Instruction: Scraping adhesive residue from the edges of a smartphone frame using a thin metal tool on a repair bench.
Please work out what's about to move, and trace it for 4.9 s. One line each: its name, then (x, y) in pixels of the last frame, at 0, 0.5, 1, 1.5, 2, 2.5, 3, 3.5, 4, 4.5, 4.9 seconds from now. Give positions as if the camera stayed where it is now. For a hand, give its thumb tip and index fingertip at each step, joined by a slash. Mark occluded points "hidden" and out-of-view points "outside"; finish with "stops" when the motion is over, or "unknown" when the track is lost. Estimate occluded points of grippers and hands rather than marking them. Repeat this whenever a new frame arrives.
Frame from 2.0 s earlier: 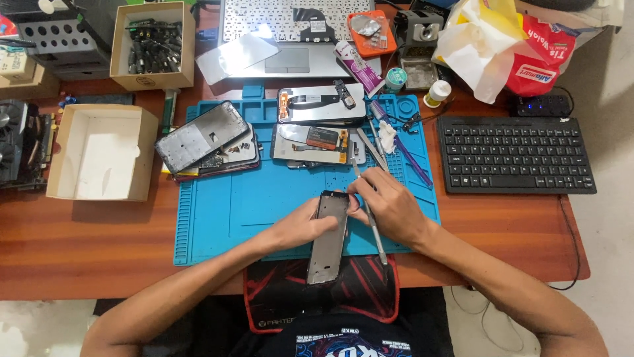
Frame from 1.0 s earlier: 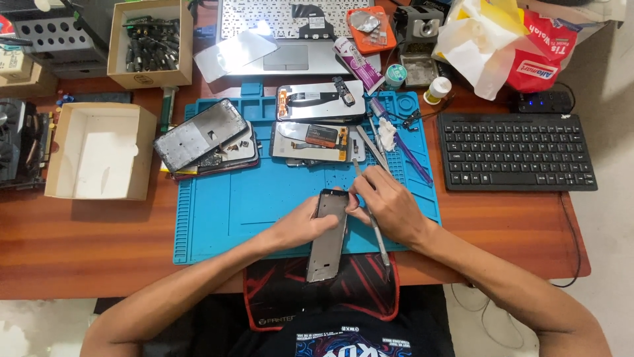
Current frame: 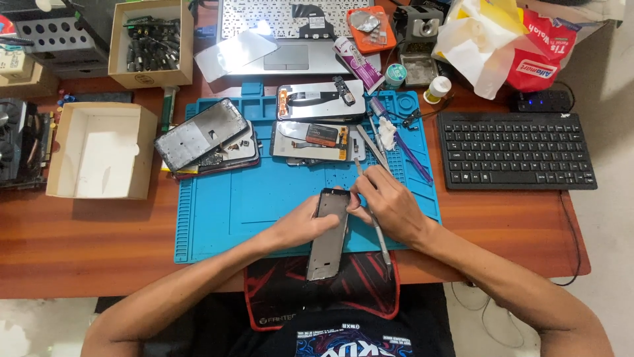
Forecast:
thin metal scraping tool: (373, 215) (374, 213) (377, 216) (395, 206) (381, 207) (373, 211) (371, 213) (372, 212) stops
left hand: (334, 219)/(349, 217) (335, 218)/(351, 213) (333, 220)/(351, 210) (341, 209)/(351, 193) (345, 219)/(348, 212) (334, 179)/(338, 183) (340, 181)/(341, 180) (336, 186)/(339, 179) (340, 184)/(348, 177) (334, 176)/(357, 179) (322, 171)/(360, 179)
right hand: (350, 194)/(357, 195) (349, 195)/(359, 196) (353, 191)/(359, 196) (370, 175)/(373, 185) (350, 190)/(351, 183) (346, 196)/(353, 190) (347, 194)/(356, 195) (347, 193)/(357, 197) (347, 193)/(358, 199) (348, 193)/(358, 198) (349, 200)/(355, 194)

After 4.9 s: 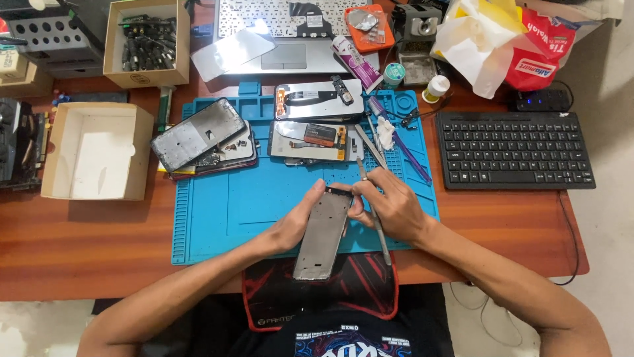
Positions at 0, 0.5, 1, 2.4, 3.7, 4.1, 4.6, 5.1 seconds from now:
gray smartphone frame with black rim: (323, 234) (318, 224) (319, 221) (318, 216) (310, 198) (305, 194) (301, 189) (301, 189)
thin metal scraping tool: (374, 212) (382, 214) (382, 208) (381, 207) (382, 201) (381, 203) stops
left hand: (320, 172)/(358, 179) (296, 165)/(352, 172) (294, 166)/(346, 163) (292, 165)/(345, 160) (318, 177)/(322, 165) (312, 172)/(315, 162) (309, 169)/(311, 158) (308, 170)/(310, 158)
right hand: (347, 200)/(354, 195) (365, 195)/(365, 196) (347, 186)/(356, 188) (355, 184)/(355, 174) (355, 179)/(355, 175) (352, 181)/(351, 178) (351, 184)/(351, 179) (350, 186)/(350, 179)

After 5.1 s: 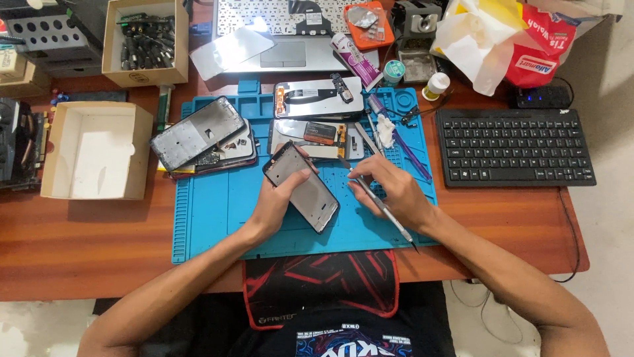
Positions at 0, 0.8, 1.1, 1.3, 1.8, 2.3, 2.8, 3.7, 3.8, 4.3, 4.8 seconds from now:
gray smartphone frame with black rim: (301, 187) (300, 185) (301, 185) (302, 185) (302, 185) (303, 186) (296, 174) (297, 178) stops
thin metal scraping tool: (379, 203) (376, 206) (372, 200) (372, 200) (372, 198) (376, 207) (374, 211) (381, 217) stops
left hand: (308, 168)/(311, 156) (307, 169)/(307, 158) (309, 169)/(313, 154) (307, 171)/(310, 154) (308, 171)/(312, 155) (312, 171)/(316, 156) (294, 163)/(293, 151) (293, 166)/(290, 155) (295, 166)/(290, 154) stops
right hand: (351, 184)/(350, 177) (349, 189)/(342, 181) (345, 184)/(339, 173) (346, 183)/(339, 171) (347, 181)/(340, 168) (347, 191)/(344, 187) (347, 195)/(343, 192) (347, 204)/(352, 200) stops

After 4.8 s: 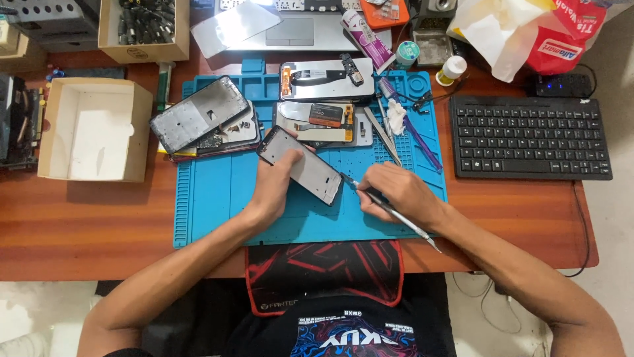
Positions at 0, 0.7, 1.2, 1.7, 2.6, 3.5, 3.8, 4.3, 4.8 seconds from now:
gray smartphone frame with black rim: (301, 166) (300, 164) (301, 164) (296, 168) (298, 168) (296, 162) (295, 162) (303, 170) (318, 186)
thin metal scraping tool: (389, 210) (388, 209) (386, 207) (381, 214) (378, 213) (392, 214) (390, 213) (387, 219) (375, 212)
left hand: (303, 152)/(301, 138) (300, 151)/(298, 141) (303, 147)/(303, 139) (304, 153)/(299, 142) (303, 153)/(303, 139) (298, 149)/(296, 136) (298, 151)/(293, 136) (313, 154)/(312, 148) (330, 166)/(326, 157)

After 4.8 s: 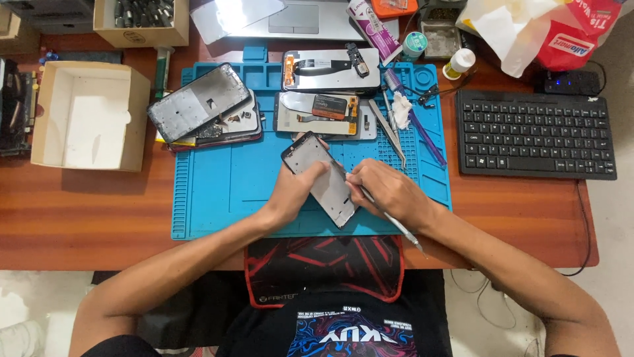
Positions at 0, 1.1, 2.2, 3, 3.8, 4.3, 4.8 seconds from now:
gray smartphone frame with black rim: (321, 179) (330, 195) (333, 195) (335, 190) (338, 193) (338, 195) (336, 200)
thin metal scraping tool: (378, 207) (388, 202) (384, 195) (381, 207) (380, 202) (380, 200) (385, 205)
left hand: (335, 160)/(329, 149) (342, 177)/(342, 167) (343, 173)/(342, 161) (348, 167)/(346, 155) (349, 172)/(347, 158) (350, 175)/(349, 163) (351, 180)/(351, 175)
right hand: (348, 186)/(354, 186) (354, 176)/(358, 169) (351, 174)/(355, 171) (348, 182)/(351, 175) (350, 174)/(354, 171) stops

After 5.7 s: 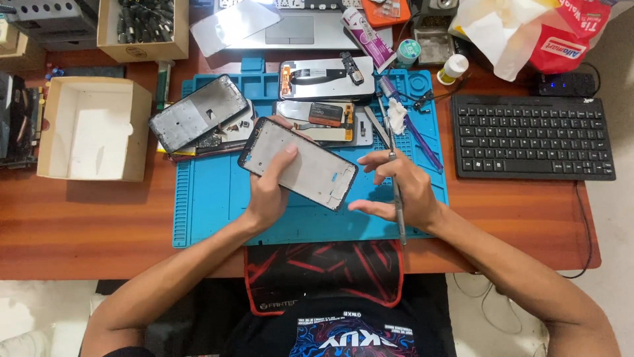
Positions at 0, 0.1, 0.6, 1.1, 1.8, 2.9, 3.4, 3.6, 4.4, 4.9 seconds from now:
gray smartphone frame with black rim: (298, 164) (298, 164) (298, 166) (300, 166) (292, 159) (301, 174) (298, 172) (298, 172) (314, 158) (272, 108)
purple toothbrush: (415, 132) (415, 132) (415, 132) (415, 132) (415, 132) (415, 132) (423, 134) (430, 129) (388, 137) (363, 156)
left hand: (284, 157)/(288, 148) (279, 157)/(285, 150) (289, 155)/(295, 145) (291, 152)/(298, 142) (289, 141)/(298, 137) (263, 128)/(318, 138) (257, 124)/(325, 137) (259, 123)/(328, 138) (276, 96)/(340, 138) (201, 71)/(292, 74)
right hand: (352, 202)/(378, 185) (351, 206)/(378, 185) (349, 216)/(376, 194) (351, 214)/(370, 192) (362, 159)/(365, 153) (411, 127)/(414, 110) (411, 132)/(414, 123) (424, 134)/(425, 125) (391, 146)/(366, 132) (381, 164)/(353, 153)

